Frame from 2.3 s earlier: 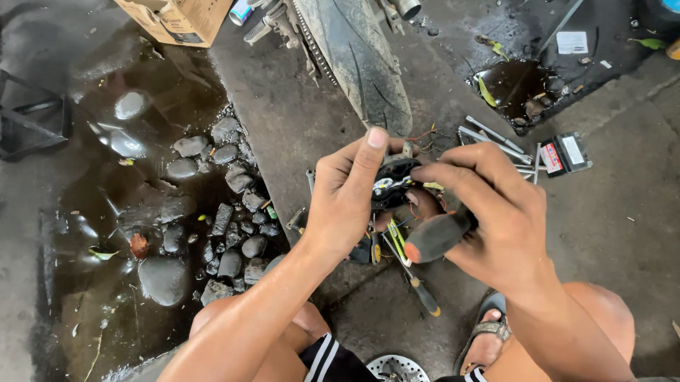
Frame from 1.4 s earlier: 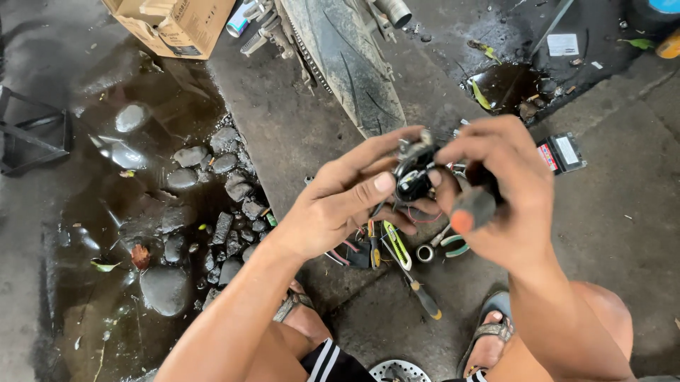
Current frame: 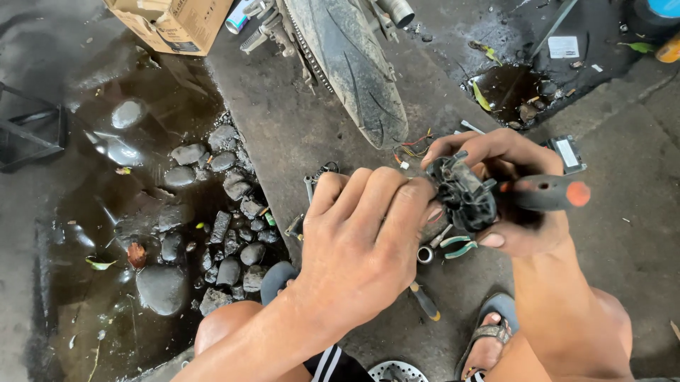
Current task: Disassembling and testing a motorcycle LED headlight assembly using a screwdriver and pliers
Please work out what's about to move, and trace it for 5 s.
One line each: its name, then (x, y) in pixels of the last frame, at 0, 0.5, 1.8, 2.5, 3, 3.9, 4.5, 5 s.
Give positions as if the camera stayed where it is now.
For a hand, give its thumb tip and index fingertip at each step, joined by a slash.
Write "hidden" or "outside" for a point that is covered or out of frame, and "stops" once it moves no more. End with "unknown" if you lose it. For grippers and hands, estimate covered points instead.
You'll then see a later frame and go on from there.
black screwdriver with orange cap: (544, 193) (528, 206) (473, 235) (472, 215) (506, 154) (494, 234) (536, 211) (533, 216)
black finned headlight housing: (462, 193) (448, 186) (407, 175) (391, 178) (382, 191) (365, 213) stops
small white twin LED board with cable: hidden hidden (428, 200) (429, 188) (459, 162) (449, 198) (433, 196) (426, 200)
left hand: (433, 197)/(417, 198) (427, 191)/(425, 180) (391, 190)/(390, 152) (397, 214)/(397, 149) (342, 223)/(330, 197) (449, 216)/(443, 197) (409, 206)/(420, 195) (404, 199)/(403, 215)
right hand: (485, 237)/(462, 169) (446, 235)/(468, 152) (407, 217)/(434, 177) (426, 187)/(437, 186) (455, 177)/(457, 163) (461, 230)/(449, 180) (456, 201)/(449, 203) (456, 200)/(445, 186)

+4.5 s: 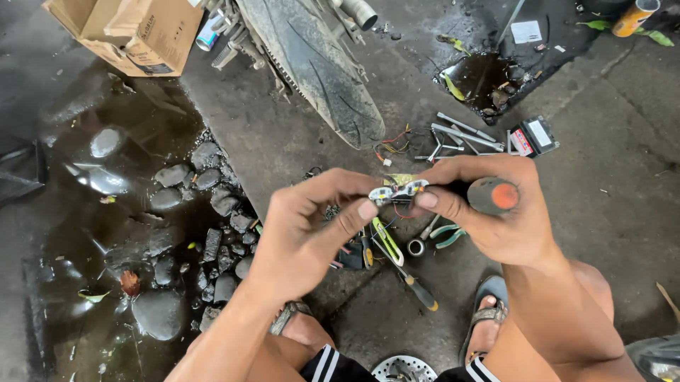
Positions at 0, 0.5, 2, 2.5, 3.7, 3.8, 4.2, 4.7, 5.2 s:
black screwdriver with orange cap: (492, 195) (490, 200) (465, 231) (486, 250) (474, 206) (464, 188) (450, 197) (451, 194) (466, 182)
small white twin LED board with cable: (397, 192) (391, 197) (390, 190) (411, 227) (394, 187) (385, 171) (388, 156) (407, 154) (402, 145)
left hand: (374, 205)/(385, 192) (369, 198)/(372, 214) (386, 205)/(379, 192) (388, 215)/(393, 224) (376, 189)/(376, 188) (372, 180)/(370, 179) (386, 158)/(385, 154) (398, 144)/(399, 145) (395, 149)/(394, 146)
right hand: (419, 195)/(414, 197) (420, 194)/(410, 182) (403, 222)/(403, 187) (408, 249)/(414, 214) (394, 211)/(403, 182) (392, 197)/(398, 167) (390, 189)/(398, 168) (407, 175)/(410, 159) (408, 173)/(415, 153)

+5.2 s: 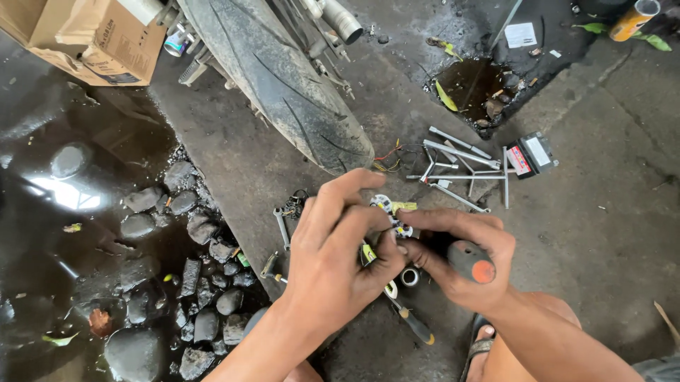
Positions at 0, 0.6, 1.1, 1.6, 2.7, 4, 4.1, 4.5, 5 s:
black screwdriver with orange cap: (470, 261) (462, 279) (462, 280) (488, 246) (455, 256) (468, 219) (464, 228) (440, 266) (459, 247)
small white twin LED board with cable: (392, 216) (392, 212) (387, 213) (398, 218) (393, 203) (395, 197) (393, 200) (384, 211) (391, 209)
left hand: (384, 228)/(382, 230) (400, 229)/(398, 224) (388, 225)/(390, 230) (386, 234)/(387, 233) (393, 220)/(388, 209) (373, 218)/(379, 218) (390, 219)/(386, 205) (380, 220)/(382, 226) (372, 221)/(381, 219)
right hand: (400, 243)/(408, 220) (405, 244)/(411, 219) (408, 248)/(410, 227) (411, 247)/(418, 217) (404, 228)/(413, 213) (401, 221)/(414, 201) (397, 222)/(410, 206) (410, 262)/(406, 217) (403, 229)/(405, 215)

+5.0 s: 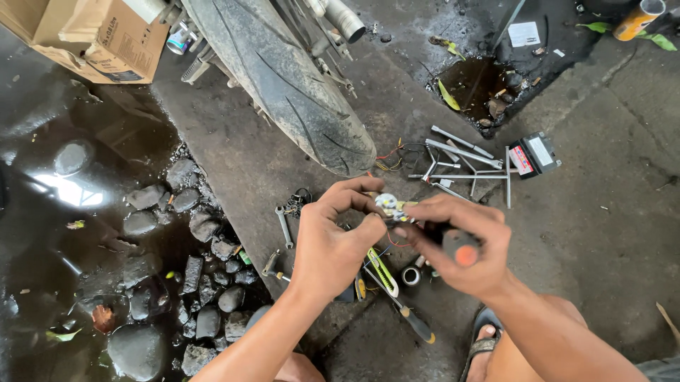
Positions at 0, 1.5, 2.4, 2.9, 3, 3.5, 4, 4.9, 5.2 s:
black screwdriver with orange cap: (460, 246) (467, 229) (476, 215) (476, 231) (475, 233) (484, 220) (483, 217) (469, 213) (469, 216)
small white twin LED board with cable: (392, 208) (389, 209) (402, 195) (400, 198) (399, 198) (410, 187) (410, 189) (398, 200) (397, 201)
left hand: (374, 220)/(382, 218) (381, 221)/(388, 218) (396, 206)/(402, 208) (397, 209)/(397, 210) (397, 212)/(395, 211) (379, 216)/(376, 216) (364, 225)/(359, 232) (367, 230)/(362, 234) (365, 232)/(359, 238)
right hand: (405, 228)/(406, 214) (399, 227)/(404, 209) (408, 211)/(416, 194) (412, 213)/(418, 198) (413, 214)/(419, 199) (421, 204)/(425, 189) (420, 205)/(426, 188) (411, 215)/(412, 195) (413, 218)/(413, 195)

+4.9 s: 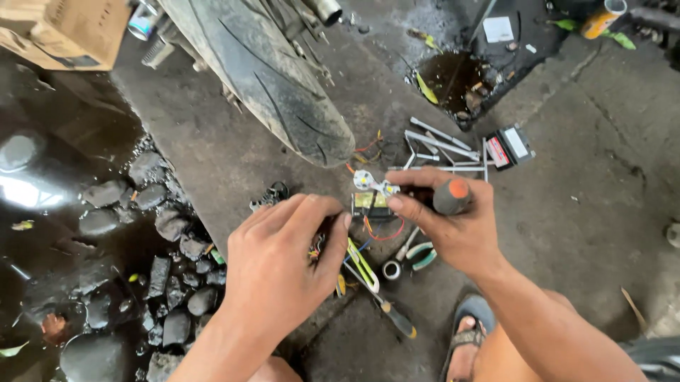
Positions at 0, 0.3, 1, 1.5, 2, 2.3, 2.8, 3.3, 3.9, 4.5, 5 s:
black screwdriver with orange cap: (452, 196) (451, 200) (436, 212) (436, 209) (430, 203) (431, 208) (431, 208) (429, 207) (429, 210) (401, 210) (405, 206)
small white twin LED board with cable: (376, 185) (375, 186) (362, 215) (362, 210) (359, 199) (359, 199) (359, 202) (357, 198) (358, 210) (348, 201) hidden
left hand: (342, 214)/(337, 219) (340, 217)/(333, 223) (354, 241)/(349, 184) (358, 222)/(353, 199) (350, 212)/(352, 192) (351, 215)/(353, 193) (353, 218)/(358, 193) (348, 213)/(351, 191) (361, 220)/(365, 196) (333, 206)/(347, 202) (445, 163)/(446, 156)
right hand: (391, 200)/(391, 179) (392, 203)/(393, 180) (382, 220)/(374, 203) (384, 212)/(374, 197) (379, 210)/(375, 181) (377, 213)/(374, 182) (380, 210)/(376, 186) (379, 212)/(374, 186) (380, 208)/(370, 196) (356, 217)/(363, 210) (374, 208)/(364, 206)

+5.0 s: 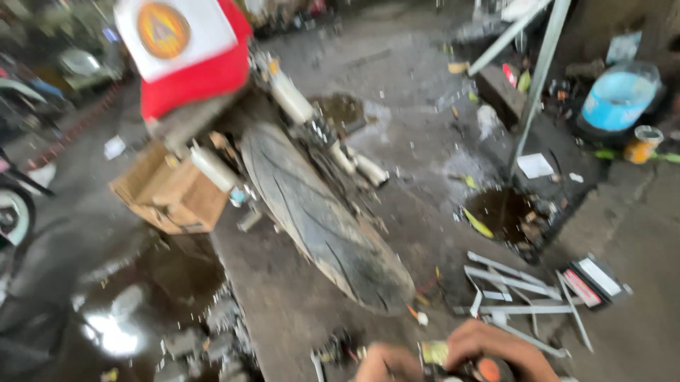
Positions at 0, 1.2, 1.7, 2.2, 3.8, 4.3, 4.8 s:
small white twin LED board with cable: hidden hidden (375, 340) (423, 310) (415, 376) (413, 369) (410, 360)

